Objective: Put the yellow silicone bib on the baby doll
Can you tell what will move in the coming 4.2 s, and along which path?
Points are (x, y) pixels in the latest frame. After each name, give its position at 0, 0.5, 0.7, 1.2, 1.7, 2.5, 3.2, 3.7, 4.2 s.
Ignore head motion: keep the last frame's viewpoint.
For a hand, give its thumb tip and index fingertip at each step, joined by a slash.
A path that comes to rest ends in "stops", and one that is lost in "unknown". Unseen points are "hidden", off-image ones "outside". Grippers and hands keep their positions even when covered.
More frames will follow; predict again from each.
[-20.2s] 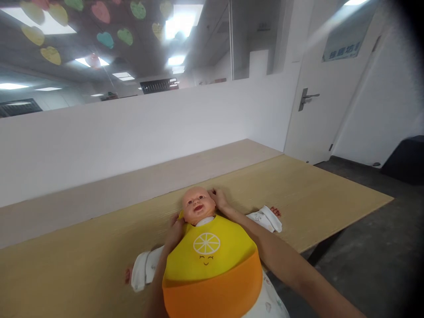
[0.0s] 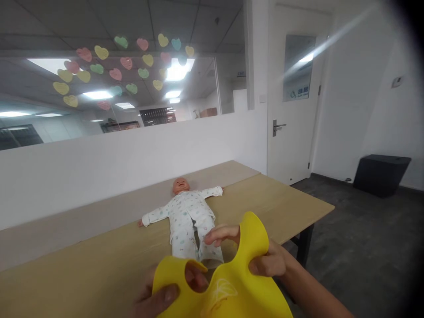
yellow silicone bib with orange pocket: (224, 292) (204, 288) (195, 289) (192, 260) (190, 255) (186, 204) stops
right hand: (253, 274)/(214, 242) (255, 286)/(218, 236) (254, 276)/(219, 220) (227, 187)/(223, 179) (237, 176)/(217, 181) (188, 155)/(189, 158) (188, 171)/(188, 174) (191, 181)/(191, 184) (190, 182)/(188, 185)

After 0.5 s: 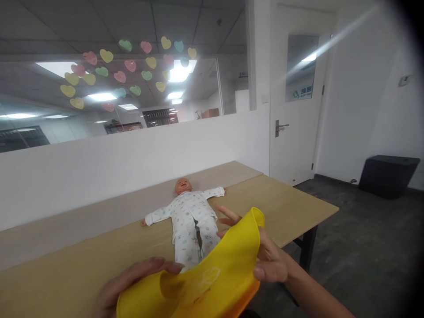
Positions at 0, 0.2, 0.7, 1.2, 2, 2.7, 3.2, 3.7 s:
yellow silicone bib with orange pocket: (207, 284) (198, 285) (195, 258) (193, 253) (188, 203) stops
right hand: (257, 284)/(221, 234) (256, 275)/(222, 219) (230, 187)/(225, 179) (239, 176)/(219, 181) (190, 155)/(192, 158) (190, 171)/(190, 174) (193, 181)/(193, 183) (192, 182)/(191, 185)

